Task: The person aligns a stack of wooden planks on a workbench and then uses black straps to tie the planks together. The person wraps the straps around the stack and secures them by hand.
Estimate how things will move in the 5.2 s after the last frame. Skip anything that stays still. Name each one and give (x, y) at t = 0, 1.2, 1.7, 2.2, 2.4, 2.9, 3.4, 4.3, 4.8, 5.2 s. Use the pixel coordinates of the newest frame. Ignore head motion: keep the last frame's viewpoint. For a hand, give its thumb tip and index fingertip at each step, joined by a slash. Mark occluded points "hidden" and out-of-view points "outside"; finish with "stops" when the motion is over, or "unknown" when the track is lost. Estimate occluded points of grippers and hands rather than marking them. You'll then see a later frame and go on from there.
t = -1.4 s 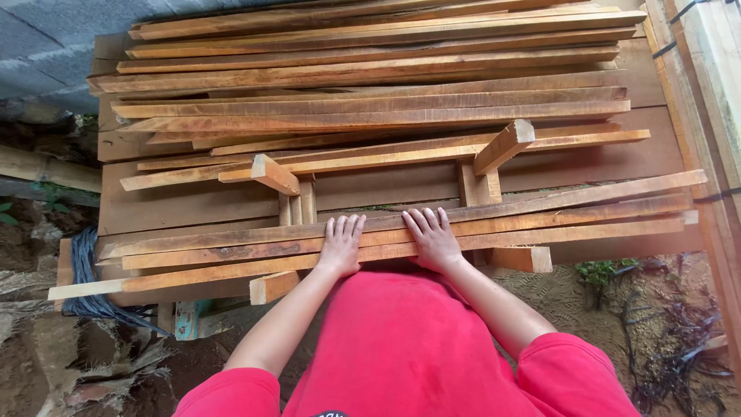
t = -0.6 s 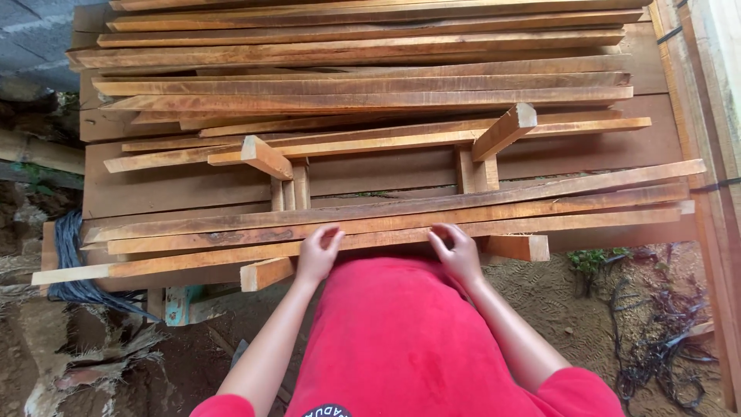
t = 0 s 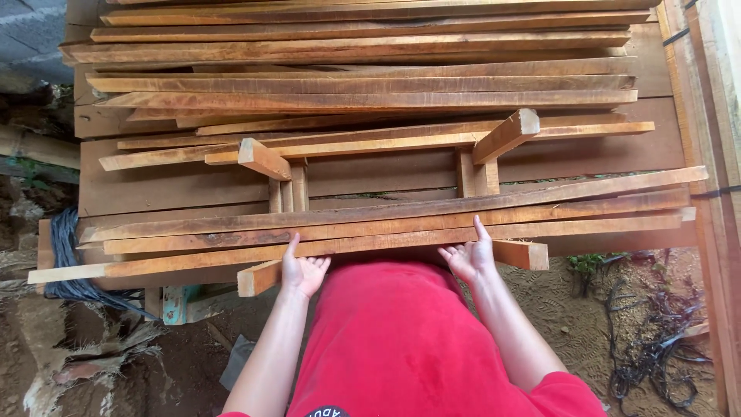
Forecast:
stack of long wooden planks: (388, 226) (384, 183) (379, 187) (383, 186) stops
left hand: (297, 232)/(306, 252) (342, 204)/(336, 208) (371, 227)/(353, 187) (370, 224)/(351, 186) (377, 220)/(353, 187) (478, 199)/(466, 169) (483, 195)/(464, 168) (482, 195)/(464, 166) (506, 183)/(481, 169) (592, 153)/(561, 127)
right hand: (477, 215)/(464, 243) (430, 195)/(429, 200) (401, 218)/(412, 189) (400, 222)/(412, 194) (416, 222)/(417, 191) (560, 193)/(576, 164) (571, 195)/(590, 166) (564, 192)/(585, 164) (582, 197)/(593, 171) (687, 154)/(708, 140)

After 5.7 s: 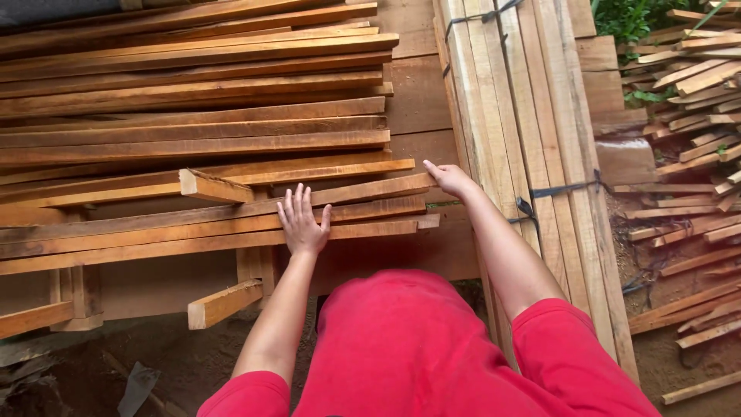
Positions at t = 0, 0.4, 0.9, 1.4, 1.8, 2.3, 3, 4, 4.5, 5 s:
stack of long wooden planks: (156, 231) (165, 238) (161, 242) (165, 242) (167, 245) (166, 243) (164, 246) (165, 242) stops
right hand: (424, 165)/(428, 177) (393, 174)/(422, 180) (359, 186)/(381, 189) (340, 202)/(362, 196) (329, 205)/(350, 202) (337, 203)/(358, 201) (338, 202)/(357, 202) (334, 201)/(354, 196) (414, 171)/(427, 172) (405, 177)/(420, 175)

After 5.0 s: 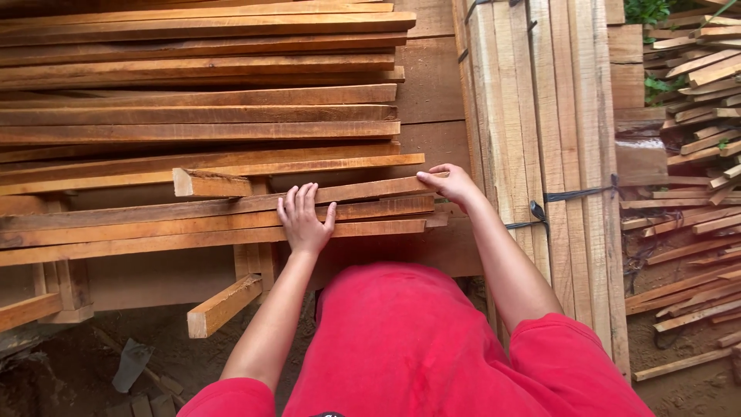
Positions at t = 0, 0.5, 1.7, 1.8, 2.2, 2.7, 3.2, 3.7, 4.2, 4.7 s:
right hand: (418, 177)/(433, 173) (413, 182)/(421, 177) (437, 170)/(431, 172) (428, 173)/(423, 176) (432, 175)/(422, 180) (445, 165)/(438, 174) (426, 172)/(426, 178) (424, 171)/(419, 175) (449, 185)/(438, 199) (436, 207)/(429, 202)

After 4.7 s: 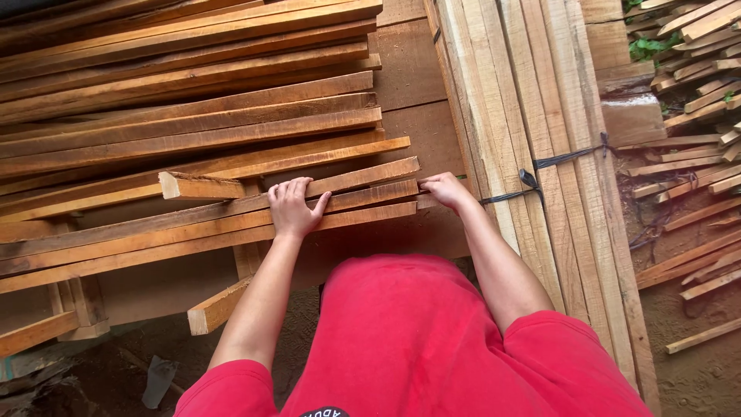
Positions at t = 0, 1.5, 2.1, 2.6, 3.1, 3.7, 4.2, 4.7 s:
left hand: (329, 193)/(311, 180) (329, 193)/(311, 180) (326, 193)/(310, 179) (326, 194)/(310, 179) (334, 213)/(311, 177) (333, 206)/(313, 177) (333, 204)/(312, 178) (328, 230)/(320, 179)
right hand: (424, 187)/(418, 184) (399, 189)/(413, 185) (400, 193)/(413, 181) (411, 189)/(411, 182) (414, 184)/(425, 193) (415, 185)/(418, 188) (435, 183)/(431, 186) (423, 194)/(420, 193)

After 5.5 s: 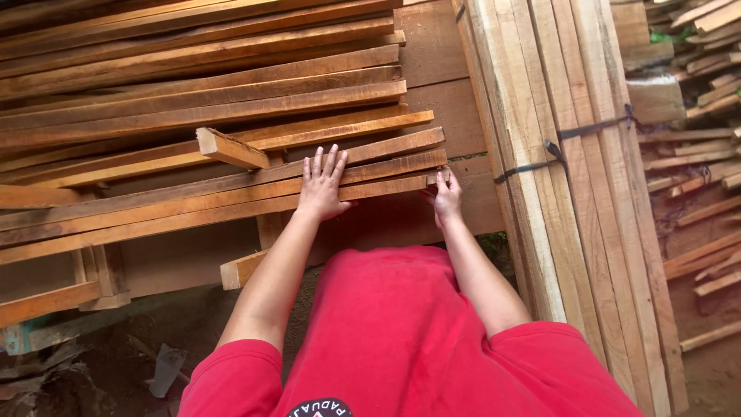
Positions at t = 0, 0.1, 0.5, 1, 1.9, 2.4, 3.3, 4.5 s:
left hand: (349, 205)/(343, 154) (348, 205)/(346, 154) (350, 206)/(353, 164) (350, 203)/(355, 171) (380, 195)/(376, 174) (351, 206)/(336, 150) (351, 206)/(337, 152) (353, 184)/(333, 155)
right hand: (441, 170)/(447, 163) (443, 173)/(449, 164) (447, 168)/(450, 162) (451, 146)/(452, 152) (440, 151)/(445, 154) (432, 125)/(432, 121) (457, 125)/(438, 126) (383, 178)/(388, 152)

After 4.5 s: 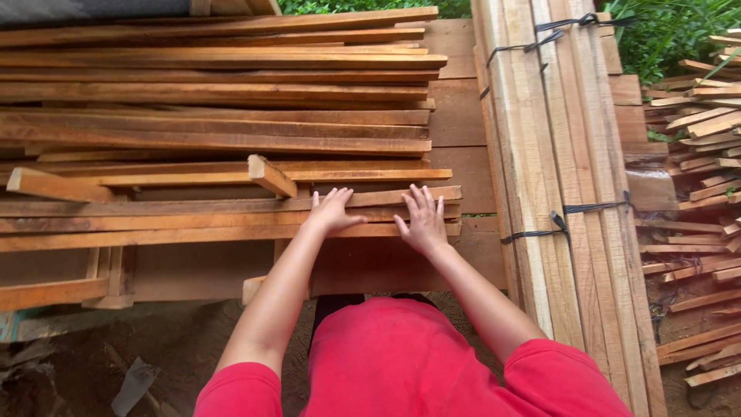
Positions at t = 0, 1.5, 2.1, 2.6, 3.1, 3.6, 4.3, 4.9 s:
left hand: (367, 220)/(351, 191) (213, 244)/(195, 212) (161, 255)/(146, 209) (156, 254)/(142, 203) (155, 253)/(151, 205) (154, 255)/(150, 202) (150, 236)/(157, 221) (150, 233)/(160, 212)
right hand: (396, 219)/(404, 196) (299, 238)/(320, 209) (159, 242)/(179, 214) (179, 257)/(178, 203) (191, 254)/(184, 202) (163, 244)/(186, 201) (142, 233)/(198, 217) (141, 231)/(195, 216)

